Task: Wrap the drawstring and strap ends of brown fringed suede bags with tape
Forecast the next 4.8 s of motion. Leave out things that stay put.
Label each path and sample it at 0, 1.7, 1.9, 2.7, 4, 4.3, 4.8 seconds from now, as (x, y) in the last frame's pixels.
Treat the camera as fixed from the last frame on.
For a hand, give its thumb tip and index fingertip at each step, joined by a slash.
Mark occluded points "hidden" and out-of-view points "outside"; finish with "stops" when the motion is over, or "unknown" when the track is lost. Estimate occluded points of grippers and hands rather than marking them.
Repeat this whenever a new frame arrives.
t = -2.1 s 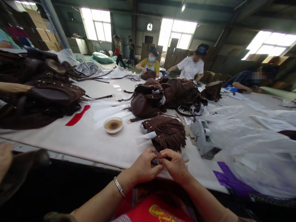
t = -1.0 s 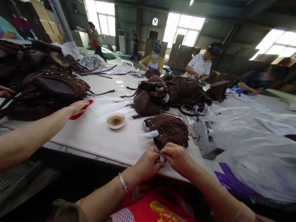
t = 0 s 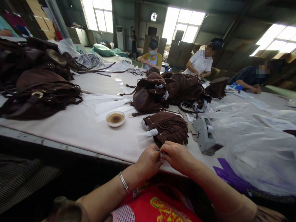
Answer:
brown fringed suede bag with strap: (166, 128) (171, 129) stops
left hand: (162, 161)/(162, 162) (171, 154)/(169, 159) (172, 154)/(170, 159) (171, 156)/(173, 157) (170, 158)/(173, 157) (171, 156)/(173, 158) (175, 154)/(173, 160)

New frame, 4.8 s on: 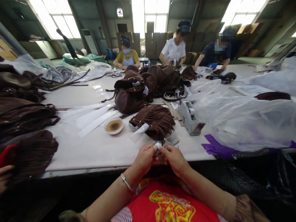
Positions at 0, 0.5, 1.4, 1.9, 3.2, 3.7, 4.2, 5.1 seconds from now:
brown fringed suede bag with strap: (154, 123) (154, 124) (153, 124) (153, 124) (159, 114) (157, 114) (172, 129) (149, 119)
left hand: (160, 147)/(160, 152) (164, 155)/(166, 153) (161, 154)/(155, 149) (163, 156)/(162, 150) (151, 131)/(153, 126) (143, 132)/(143, 133) (148, 136)/(147, 138) (149, 125)/(152, 118)
right hand: (159, 147)/(162, 154) (165, 150)/(164, 151) (163, 151)/(161, 149) (164, 151)/(161, 150) (172, 129)/(173, 131) (158, 129)/(158, 131) (185, 157)/(185, 156) (163, 141)/(166, 143)

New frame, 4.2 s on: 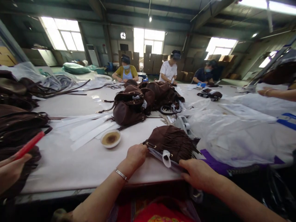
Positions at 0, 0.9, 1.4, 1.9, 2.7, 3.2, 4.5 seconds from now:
brown fringed suede bag with strap: (170, 144) (148, 133) (151, 127) (149, 130) (150, 129) (149, 130) (146, 130)
left hand: (147, 151)/(146, 153) (148, 139)/(151, 131) (147, 124)/(147, 124) (148, 128)/(148, 128) (138, 138)/(137, 131) (135, 149)/(135, 145) (129, 143)/(131, 144)
right hand: (184, 174)/(184, 173) (163, 156)/(165, 159) outside/(179, 217) (155, 146)/(157, 142) (198, 189)/(197, 178) (161, 190)/(159, 189) (162, 178)/(156, 167)

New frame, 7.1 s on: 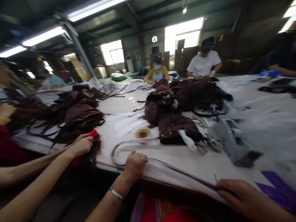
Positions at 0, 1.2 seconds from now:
left hand: (146, 161)/(147, 163) (184, 169)/(185, 172)
right hand: (216, 190)/(218, 198) (204, 165)/(202, 166)

